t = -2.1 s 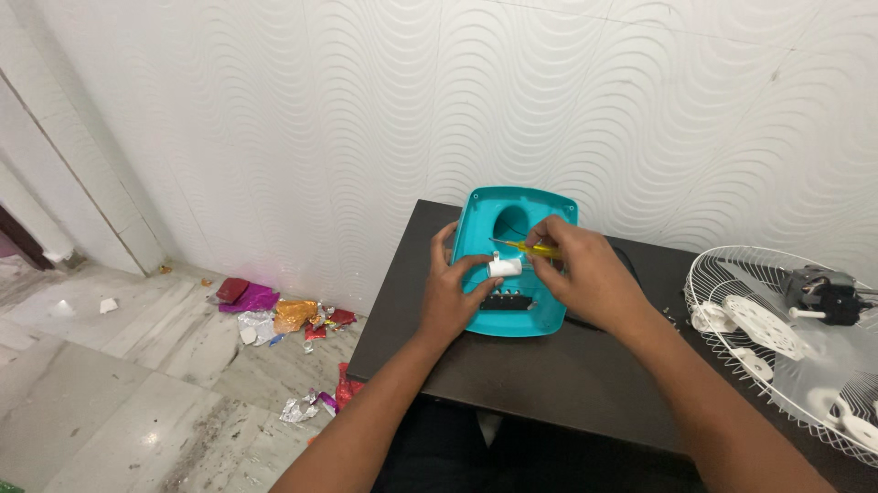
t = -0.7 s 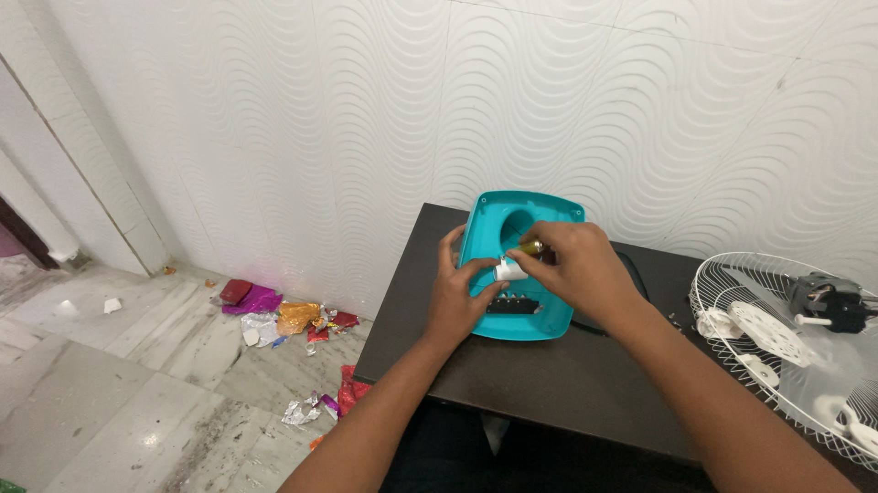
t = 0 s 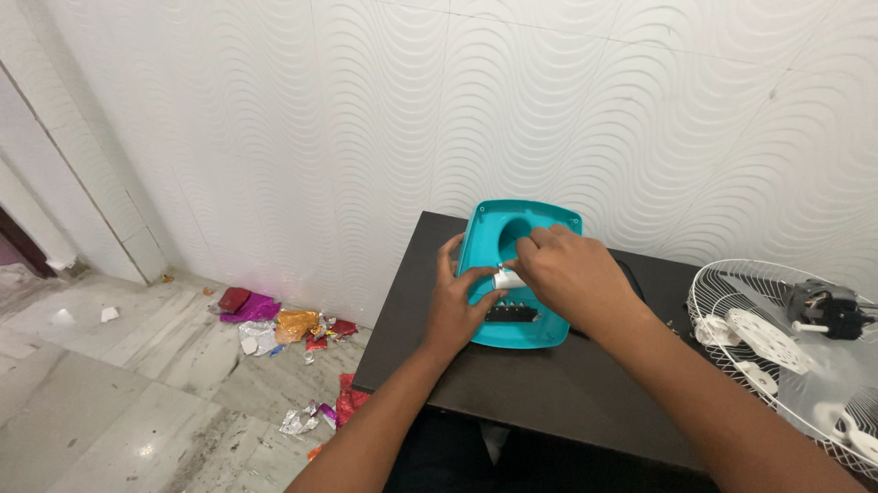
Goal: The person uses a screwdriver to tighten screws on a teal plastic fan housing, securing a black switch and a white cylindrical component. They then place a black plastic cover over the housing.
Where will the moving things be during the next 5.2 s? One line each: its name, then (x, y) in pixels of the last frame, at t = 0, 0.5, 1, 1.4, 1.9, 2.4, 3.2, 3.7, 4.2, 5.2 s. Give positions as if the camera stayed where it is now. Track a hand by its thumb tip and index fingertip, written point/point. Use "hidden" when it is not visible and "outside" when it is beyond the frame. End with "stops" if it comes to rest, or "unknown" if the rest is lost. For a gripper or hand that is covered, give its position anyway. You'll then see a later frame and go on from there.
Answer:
yellow screwdriver: hidden hidden hidden (516, 251) (535, 267) (529, 263) hidden hidden hidden (536, 273)
right hand: (510, 268)/(539, 265) (514, 275)/(533, 265) (524, 284)/(528, 265) (517, 264)/(528, 253) (540, 270)/(546, 253) (532, 266)/(536, 252) (497, 251)/(518, 251) (506, 265)/(542, 270) (519, 274)/(515, 263) (537, 283)/(543, 263)

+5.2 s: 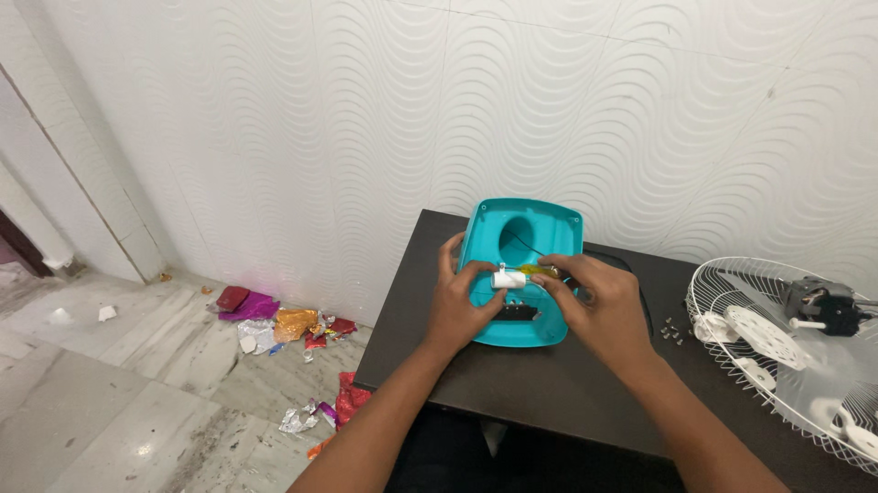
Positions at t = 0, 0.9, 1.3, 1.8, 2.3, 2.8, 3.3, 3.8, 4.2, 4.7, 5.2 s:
yellow screwdriver: (535, 270) (522, 280) (518, 278) (514, 275) hidden hidden hidden (510, 274) hidden hidden hidden
right hand: (536, 280)/(542, 260) (507, 280)/(539, 288) (506, 261)/(524, 261) (517, 280)/(541, 287) (523, 284)/(531, 284) (525, 283)/(529, 276) (531, 285)/(532, 277) (522, 293)/(526, 271) (525, 288)/(524, 282) (519, 283)/(519, 269) (525, 290)/(527, 279)

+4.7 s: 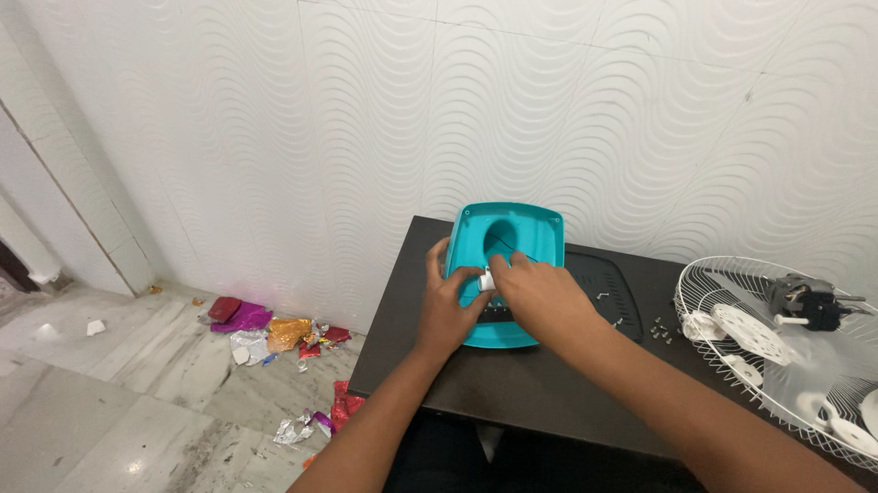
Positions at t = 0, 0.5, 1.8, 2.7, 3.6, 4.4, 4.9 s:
right hand: (511, 287)/(509, 273) (516, 294)/(518, 282) (513, 291)/(516, 282) (514, 289)/(519, 290) (511, 292)/(511, 289) (508, 285)/(514, 271) (513, 289)/(514, 288)

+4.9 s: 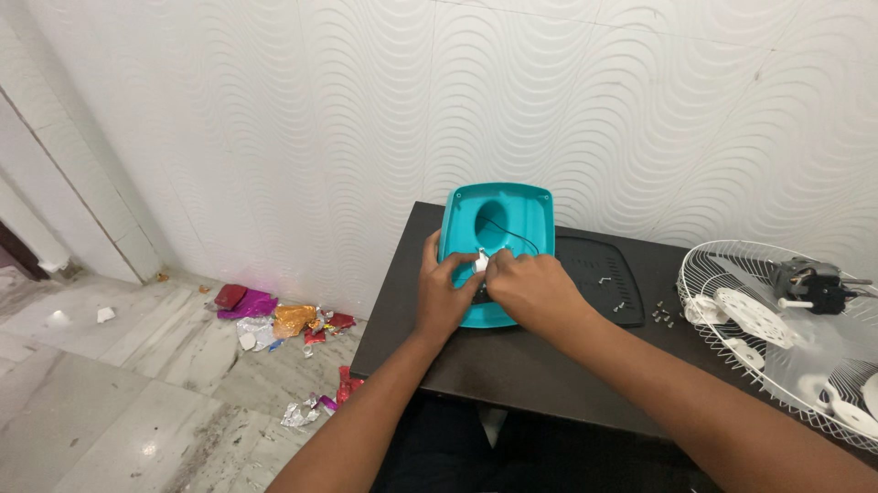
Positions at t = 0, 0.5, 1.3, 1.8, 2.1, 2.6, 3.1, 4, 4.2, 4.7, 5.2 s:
yellow screwdriver: hidden hidden hidden (490, 261) (566, 301) (555, 321) (556, 318) (565, 309) (565, 309) (563, 308) (535, 294)
left hand: (485, 274)/(475, 260) (489, 275)/(474, 260) (485, 276)/(472, 261) (487, 273)/(473, 260) (489, 272)/(475, 253) (467, 294)/(475, 251) (478, 301)/(478, 256) (473, 299)/(474, 280) (471, 300)/(474, 278) (482, 309)/(481, 272) (464, 301)/(476, 281)
right hand: (511, 276)/(512, 275) (495, 254)/(509, 267) (509, 275)/(511, 273) (495, 267)/(498, 269) (557, 303)/(559, 290) (548, 320)/(555, 307) (547, 318)/(550, 308) (558, 310)/(558, 293) (560, 312)/(559, 294) (557, 314)/(556, 296) (553, 312)/(546, 293)

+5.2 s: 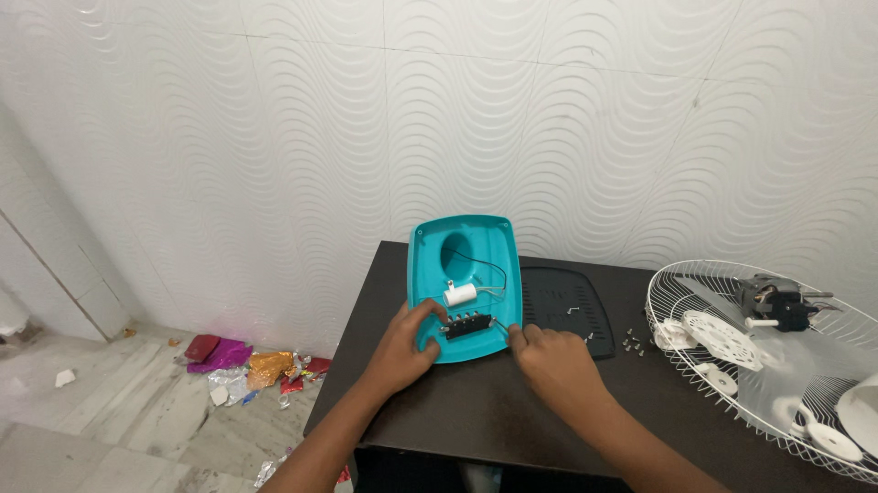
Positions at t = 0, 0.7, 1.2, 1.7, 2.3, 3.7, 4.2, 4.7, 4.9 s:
yellow screwdriver: (505, 330) (522, 322) (484, 340) (465, 336) hidden (476, 294) (463, 294) (456, 295) (454, 295)
left hand: (432, 343)/(443, 321) (447, 336)/(445, 319) (448, 336)/(445, 322) (450, 337)/(444, 322) (446, 338)/(443, 320) (442, 310)/(426, 293) stops
right hand: (524, 348)/(516, 328) (513, 327)/(522, 319) (480, 349)/(479, 333) (490, 354)/(470, 332) (468, 341)/(469, 327) (482, 303)/(477, 292) (479, 305)/(466, 286) (474, 312)/(458, 291) (470, 312)/(458, 290)

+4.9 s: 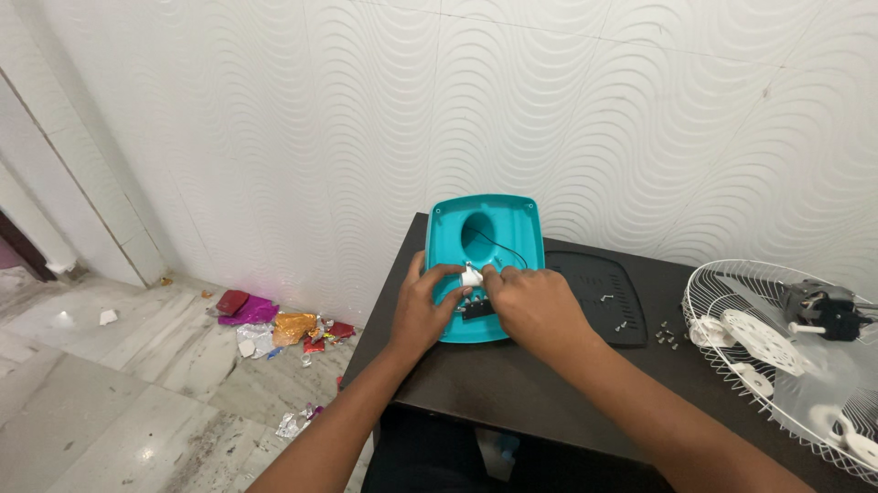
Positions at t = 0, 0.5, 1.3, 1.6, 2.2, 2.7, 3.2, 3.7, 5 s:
yellow screwdriver: (488, 272) (482, 272) (675, 352) (653, 364) (635, 366) (639, 373) stops
left hand: (471, 291)/(463, 270) (470, 287)/(461, 266) (536, 346)/(542, 325) (588, 378)/(600, 351) (608, 362)/(612, 346) (609, 363)/(607, 350) (608, 363)/(606, 349) stops
right hand: (501, 291)/(491, 268) (486, 283)/(494, 275) (670, 355)/(677, 353) (649, 379)/(656, 372) (636, 377)/(635, 362) (643, 327)/(635, 311) (632, 320)/(633, 312) (653, 305)/(656, 300) (635, 308)/(634, 301)

